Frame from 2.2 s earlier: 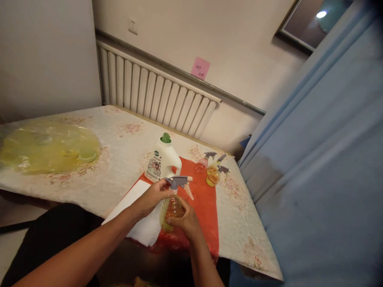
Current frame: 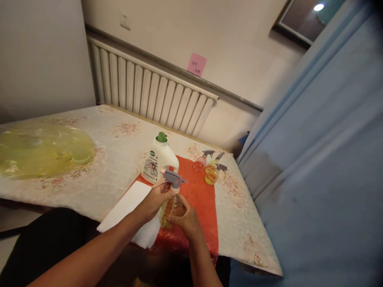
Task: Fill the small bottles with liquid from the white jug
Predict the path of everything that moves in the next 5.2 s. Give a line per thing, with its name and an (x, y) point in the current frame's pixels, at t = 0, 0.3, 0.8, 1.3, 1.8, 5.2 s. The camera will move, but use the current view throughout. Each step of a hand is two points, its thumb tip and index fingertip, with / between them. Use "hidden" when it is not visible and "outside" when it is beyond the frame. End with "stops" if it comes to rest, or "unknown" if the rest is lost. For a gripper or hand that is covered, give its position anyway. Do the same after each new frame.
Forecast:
yellow translucent spray bottle: (172, 210) (175, 209) (176, 209) (177, 208) (195, 175) (175, 149)
grey spray head with pink trigger: (174, 179) (178, 178) (182, 178) (182, 178) (201, 156) (178, 139)
left hand: (178, 190)/(180, 180) (180, 188)/(184, 185) (181, 190)/(184, 185) (182, 189)/(183, 183) (145, 192)/(145, 191) (145, 193)/(144, 195)
right hand: (166, 219)/(172, 194) (169, 217)/(174, 195) (169, 216)/(175, 194) (170, 215)/(177, 194) (190, 179)/(197, 168) unknown

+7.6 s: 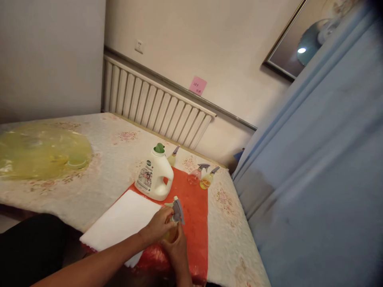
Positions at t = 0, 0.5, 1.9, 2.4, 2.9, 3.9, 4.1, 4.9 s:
yellow translucent spray bottle: (171, 233) (171, 233) (167, 232) (168, 233) (169, 233) (180, 178) (179, 173) (174, 154)
grey spray head with pale yellow trigger and tube: (178, 211) (178, 209) (172, 185) (150, 183) (137, 186) (134, 188) stops
left hand: (176, 221)/(175, 220) (176, 222)/(178, 219) (175, 198)/(177, 194) (152, 192)/(157, 188) (136, 193)/(143, 190) (133, 193)/(141, 192) stops
right hand: (162, 238)/(171, 220) (162, 237)/(175, 217) (164, 240)/(176, 218) (163, 241)/(178, 219) (167, 243)/(178, 224) (174, 184)/(184, 170) unknown

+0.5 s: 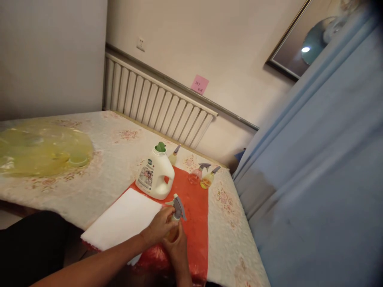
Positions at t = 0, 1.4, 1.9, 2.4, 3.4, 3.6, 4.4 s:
yellow translucent spray bottle: (171, 232) (168, 231) (168, 232) (170, 232) (181, 177) (180, 172) (175, 153)
grey spray head with pale yellow trigger and tube: (179, 208) (173, 184) (151, 182) (138, 185) (135, 187) stops
left hand: (176, 221)/(178, 218) (176, 198)/(178, 193) (153, 191)/(158, 187) (137, 192)/(144, 189) (134, 192)/(141, 190) stops
right hand: (162, 236)/(175, 216) (164, 239)/(177, 217) (163, 240)/(178, 218) (167, 242)/(178, 223) (175, 184)/(185, 169) unknown

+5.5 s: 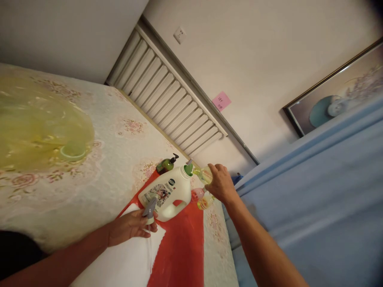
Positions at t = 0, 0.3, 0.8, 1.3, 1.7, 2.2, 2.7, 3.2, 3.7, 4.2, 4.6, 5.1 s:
yellow translucent spray bottle: (206, 175) (206, 175) (206, 172) (203, 170) (203, 169) (203, 173) (193, 214) (182, 263) (181, 272) (176, 276) (176, 277) (173, 281)
grey spray head with pale yellow trigger and tube: (150, 209) (150, 209) (150, 209) (150, 210) (150, 210) (148, 211) (138, 214) (179, 221) (188, 233) (189, 246) (189, 245) (185, 248)
left hand: (150, 218)/(156, 217) (150, 218)/(156, 216) (149, 219)/(155, 217) (149, 220)/(153, 218) (149, 220)/(153, 219) (147, 220)/(151, 218) (143, 221)/(144, 217) (187, 238)/(184, 224) (196, 255)/(192, 235) (194, 266)/(191, 249) (193, 267)/(192, 252) (186, 269)/(190, 254)
right hand: (211, 184)/(208, 166) (212, 182)/(208, 165) (213, 178)/(207, 161) (212, 175)/(204, 159) (210, 174)/(203, 159) (209, 180)/(204, 164) unknown

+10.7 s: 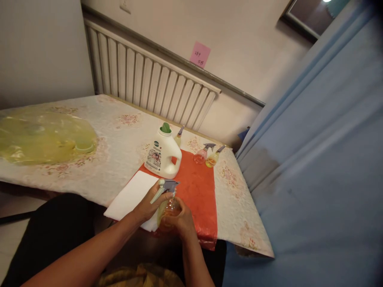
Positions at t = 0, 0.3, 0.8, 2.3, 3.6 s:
left hand: (173, 192)/(172, 186) (173, 193)/(174, 186) (172, 191)/(175, 189) (175, 194)/(174, 189) (177, 195)/(180, 190)

